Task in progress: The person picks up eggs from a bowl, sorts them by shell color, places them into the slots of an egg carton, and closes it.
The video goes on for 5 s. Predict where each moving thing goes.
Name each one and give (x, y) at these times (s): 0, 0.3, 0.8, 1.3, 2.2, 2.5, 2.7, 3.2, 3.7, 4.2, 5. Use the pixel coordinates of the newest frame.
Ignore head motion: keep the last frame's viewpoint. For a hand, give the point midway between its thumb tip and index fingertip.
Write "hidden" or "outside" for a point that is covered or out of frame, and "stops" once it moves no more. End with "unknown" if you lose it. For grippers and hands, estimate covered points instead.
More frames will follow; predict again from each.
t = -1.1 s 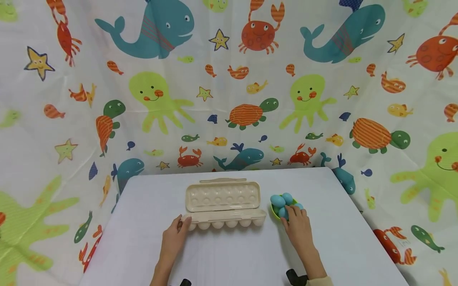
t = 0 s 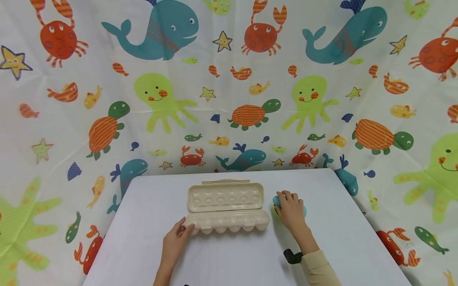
beige plastic egg carton: (227, 208) (228, 210) (231, 213) (230, 215) stops
blue egg: (277, 201) (277, 201) (277, 201) (276, 200) (271, 208) (247, 217) (230, 220) (202, 218) (196, 220) stops
left hand: (183, 222) (185, 226) (188, 231) stops
right hand: (273, 201) (272, 201) (274, 202) (273, 201) (267, 208) (242, 218) (224, 221) (197, 219) (191, 220) (191, 220) (219, 217)

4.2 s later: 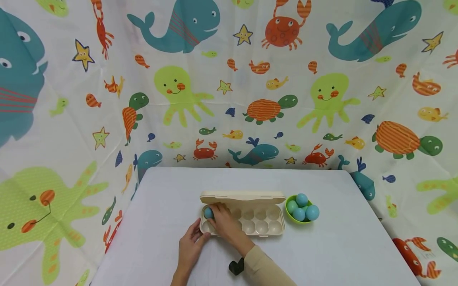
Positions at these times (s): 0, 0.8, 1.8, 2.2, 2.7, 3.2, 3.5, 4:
beige plastic egg carton: (243, 214) (242, 213) (241, 212) (241, 209) stops
right hand: (203, 214) (232, 212) (263, 191) (261, 180) (260, 174) stops

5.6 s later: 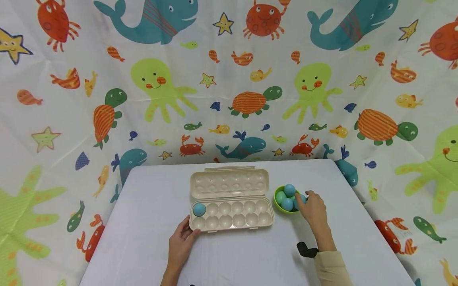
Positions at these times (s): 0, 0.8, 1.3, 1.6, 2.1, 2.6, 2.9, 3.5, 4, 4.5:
blue egg: (301, 201) (301, 200) (303, 197) (298, 192) (269, 188) (236, 192) (223, 198) (210, 208) stops
right hand: (300, 195) (298, 198) (302, 194) (296, 188) (265, 186) (231, 193) (218, 199) (205, 208) stops

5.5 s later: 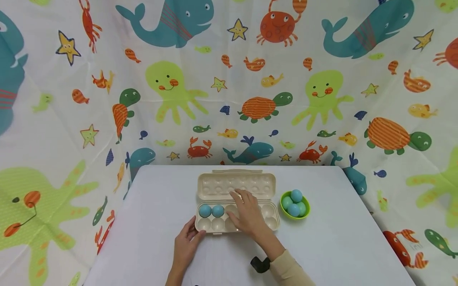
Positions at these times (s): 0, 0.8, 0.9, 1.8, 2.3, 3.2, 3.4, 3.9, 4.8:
blue egg: (293, 210) (293, 210) (293, 210) (293, 210) (293, 208) (294, 208) (293, 207) (271, 198) (238, 202)
right hand: (225, 203) (268, 192) (272, 193) (290, 207) (289, 208) (291, 206) (290, 205) (266, 197) (232, 203)

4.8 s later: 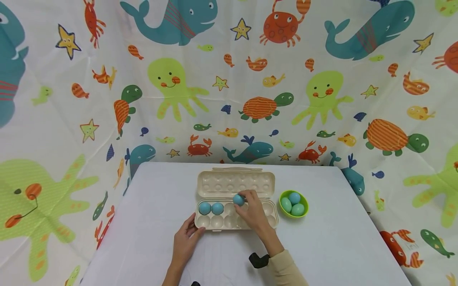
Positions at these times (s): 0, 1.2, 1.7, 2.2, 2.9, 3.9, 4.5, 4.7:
blue egg: (238, 200) (231, 208) stops
right hand: (232, 201) (225, 208) (225, 209) (225, 209) (229, 205) (261, 193) (286, 191) (289, 192)

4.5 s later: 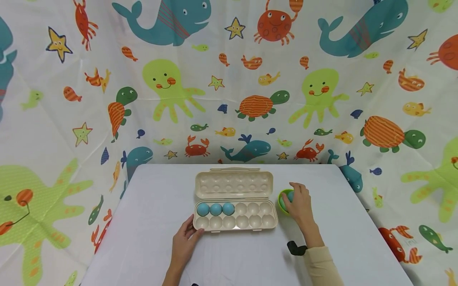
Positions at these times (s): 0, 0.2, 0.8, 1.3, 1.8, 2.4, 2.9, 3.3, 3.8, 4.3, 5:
blue egg: (292, 196) (292, 196) (292, 196) (291, 195) (291, 196) (292, 196) (289, 193) (276, 192) (256, 197) (244, 204) (240, 208)
right hand: (283, 190) (286, 190) (289, 194) (288, 195) (288, 195) (289, 194) (286, 192) (272, 192) (252, 198) (240, 205) (236, 208)

